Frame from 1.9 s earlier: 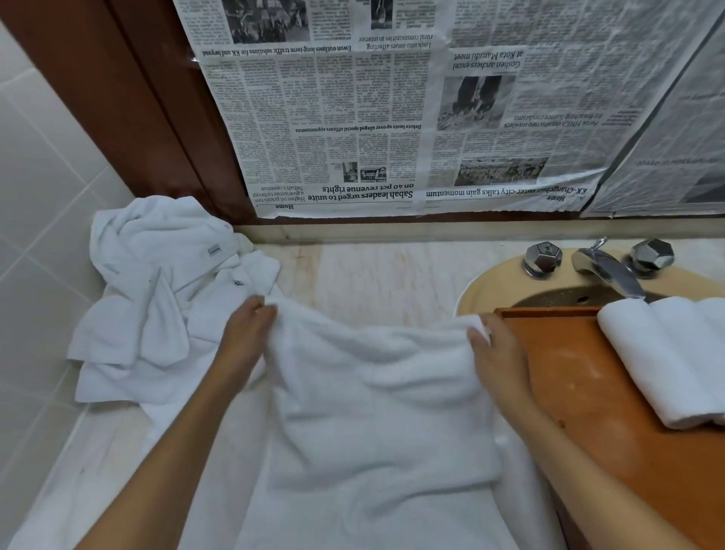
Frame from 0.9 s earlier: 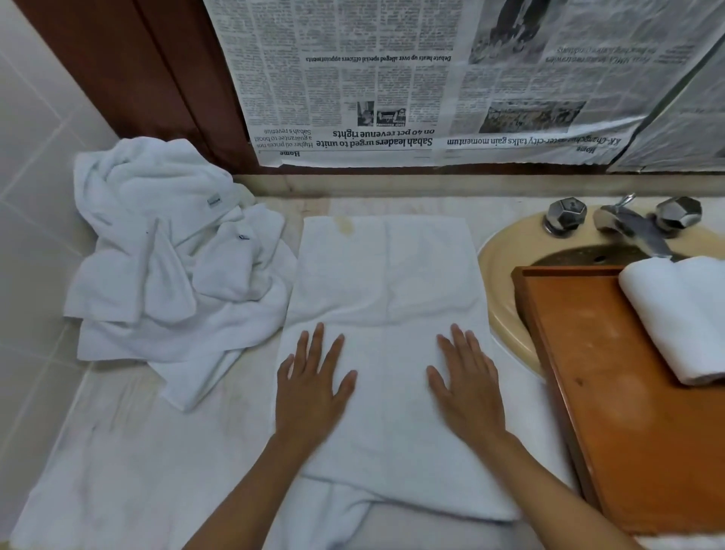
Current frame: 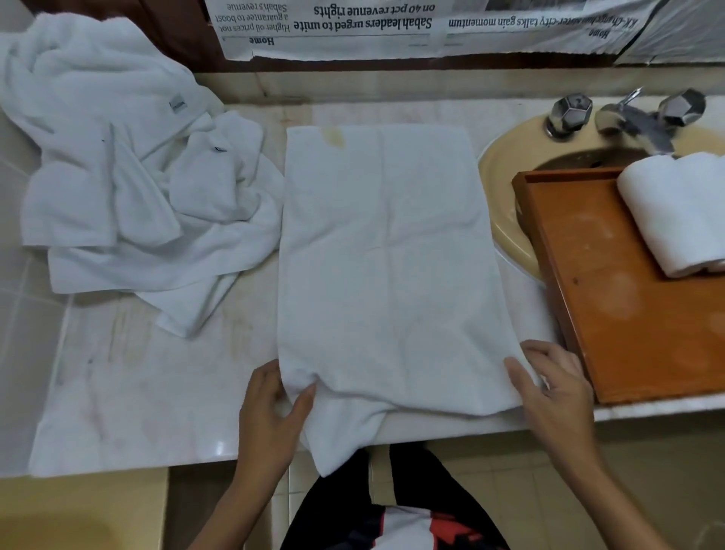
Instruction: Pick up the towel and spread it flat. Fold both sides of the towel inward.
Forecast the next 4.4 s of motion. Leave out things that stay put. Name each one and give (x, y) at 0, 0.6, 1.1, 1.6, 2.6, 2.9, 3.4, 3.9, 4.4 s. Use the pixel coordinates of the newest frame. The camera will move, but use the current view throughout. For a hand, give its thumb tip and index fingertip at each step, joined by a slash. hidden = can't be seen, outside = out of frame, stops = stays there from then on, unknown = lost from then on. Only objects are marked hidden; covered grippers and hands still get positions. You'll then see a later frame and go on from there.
white hand towel: (391, 278) (408, 315) (398, 300) (404, 296) (390, 284) (412, 274) (407, 275) (380, 277) (384, 243)
left hand: (311, 386)/(303, 374) (309, 413)/(306, 403) (289, 337)/(286, 351) (348, 321)/(329, 298) (510, 280)/(499, 278) (516, 246)/(512, 249) (389, 249)/(386, 253) (332, 282)/(326, 284) (330, 205)/(327, 215)
right hand: (505, 359)/(505, 356) (515, 353)/(504, 352) (491, 318)/(517, 328) (505, 266)/(515, 267) (476, 146)/(477, 149) (503, 115)/(498, 113) (400, 108)/(395, 97) (353, 164)/(346, 164) (351, 137)/(365, 139)

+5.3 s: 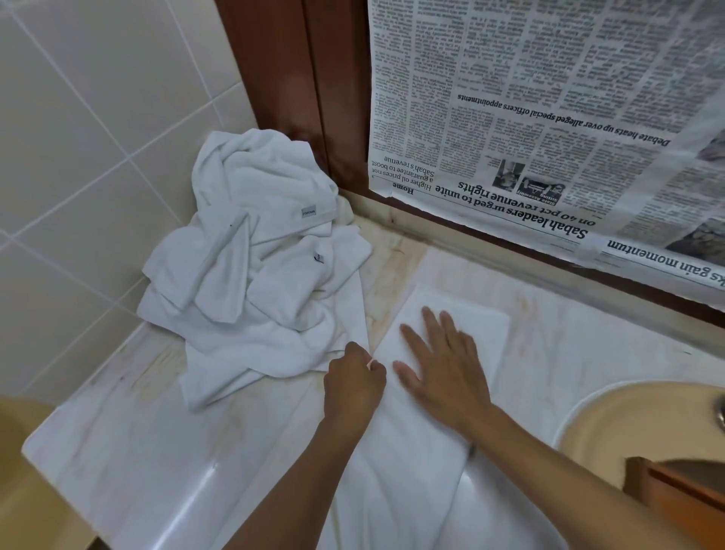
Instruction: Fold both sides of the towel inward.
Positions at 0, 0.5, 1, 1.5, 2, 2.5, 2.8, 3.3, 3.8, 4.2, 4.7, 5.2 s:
white hand towel: (413, 437) (410, 458) (431, 514) (400, 527) (404, 515) (416, 506) (425, 490) (411, 488) (406, 500) (422, 477) (431, 459) (420, 480)
left hand: (372, 359)/(366, 359) (351, 495)/(350, 489) outside outside (320, 508)/(315, 509) (389, 439)/(366, 422) (379, 404)/(370, 402) (348, 479)/(343, 472) (353, 466)/(359, 432) outside/(386, 513) outside outside
right hand: (399, 361)/(407, 322) (425, 363)/(431, 324) (417, 419)/(425, 369) (409, 422)/(414, 375) (408, 431)/(422, 383) (404, 432)/(423, 382) (412, 418)/(428, 377) (393, 468)/(414, 417) (398, 463)/(419, 413) (423, 420)/(442, 371) (440, 385)/(453, 344) (404, 468)/(417, 413)

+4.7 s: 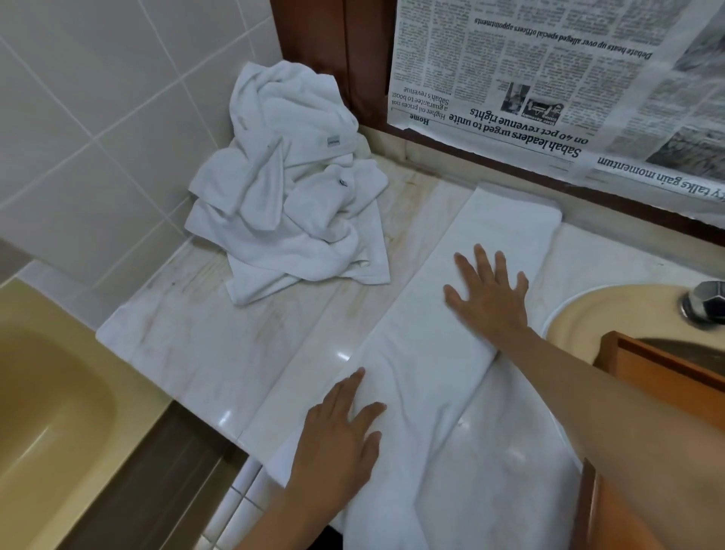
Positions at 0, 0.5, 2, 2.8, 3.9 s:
white hand towel: (442, 340) (433, 348) (432, 354) (435, 349) (431, 357)
left hand: (377, 439)/(382, 417) (414, 453)/(379, 423) (362, 342)/(357, 359) (325, 399)/(315, 415) (271, 471)/(273, 464)
right hand: (449, 288)/(460, 257) (420, 344)/(429, 309) (404, 343)/(424, 311) stops

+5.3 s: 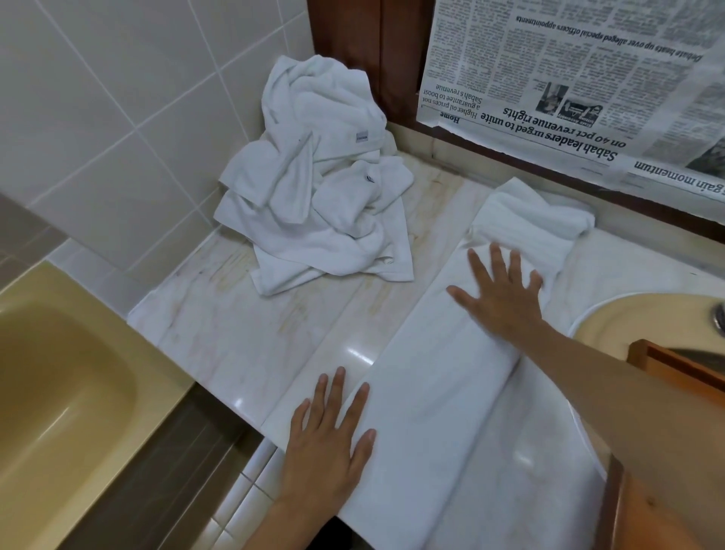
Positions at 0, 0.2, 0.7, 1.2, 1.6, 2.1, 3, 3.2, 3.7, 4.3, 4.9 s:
white hand towel: (459, 357) (456, 357) (459, 331) (457, 330) (461, 326) (458, 328) (459, 336) (461, 335) (462, 338) (460, 346) (438, 358)
left hand: (369, 431)/(359, 385) (371, 427)/(361, 383) (381, 388)/(361, 346) (348, 414)/(332, 384) (352, 403)/(348, 406) (346, 404)/(352, 424) (332, 417)/(313, 450) (335, 422)/(313, 434) (414, 400)/(410, 356) (410, 405)/(412, 359) (341, 442)/(373, 399)
right hand: (453, 286)/(475, 254) (443, 303)/(470, 277) (402, 359)/(417, 321) (396, 378)/(412, 347) (390, 398)/(405, 360) (368, 390)/(374, 359) (405, 367)/(416, 330) (419, 370)/(431, 333) (437, 371)/(448, 333) (424, 414)/(459, 379) (392, 503)/(435, 481)

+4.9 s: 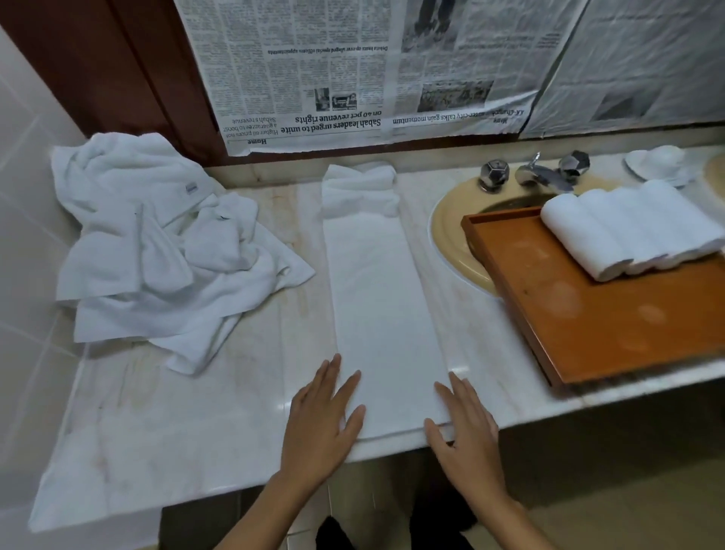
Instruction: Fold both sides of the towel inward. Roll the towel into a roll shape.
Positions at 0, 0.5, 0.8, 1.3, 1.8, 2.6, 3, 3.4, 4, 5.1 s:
white hand towel: (377, 301) (384, 301) (387, 307) (391, 307) (399, 312) (395, 311) (394, 310) (393, 306) stops
left hand: (362, 407)/(357, 366) (375, 440)/(373, 413) (415, 450)/(411, 421) (398, 443)/(397, 423) (377, 438)/(377, 430) (369, 428)/(363, 430) (374, 445)/(369, 424) (362, 414)/(356, 416) (353, 403)/(356, 395) (359, 388)/(356, 384)
right hand: (422, 418)/(433, 381) (443, 443)/(432, 399) (447, 432)/(432, 395) (445, 407)/(444, 407) (459, 425)/(457, 422) (460, 430)/(459, 426) (452, 441)/(449, 424) (444, 392)/(443, 391) (446, 417)/(440, 401) (437, 384)/(437, 375)

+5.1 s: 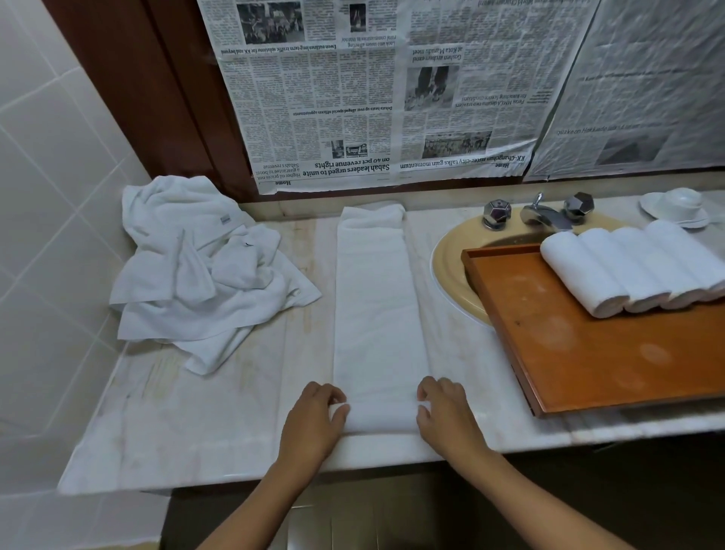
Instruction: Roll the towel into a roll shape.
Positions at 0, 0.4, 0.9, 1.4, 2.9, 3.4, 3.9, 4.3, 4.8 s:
white hand towel: (377, 327) (379, 328) (381, 330) (382, 331) (381, 342) (380, 336) (379, 330) (380, 343) (380, 337)
left hand: (345, 399)/(343, 395) (351, 439)/(352, 422) (348, 403)/(352, 391) (352, 432)/(359, 402) (361, 428)/(360, 420) (356, 394)/(364, 386) (377, 441)/(374, 401) (380, 430)/(384, 402) (372, 428)/(374, 394)
right hand: (419, 403)/(418, 394) (415, 455)/(412, 427) (418, 411)/(412, 405) (403, 438)/(406, 403) (416, 411)/(406, 402) (404, 442)/(403, 419) (398, 414)/(395, 390) (396, 400)/(399, 400) (402, 442)/(399, 405)

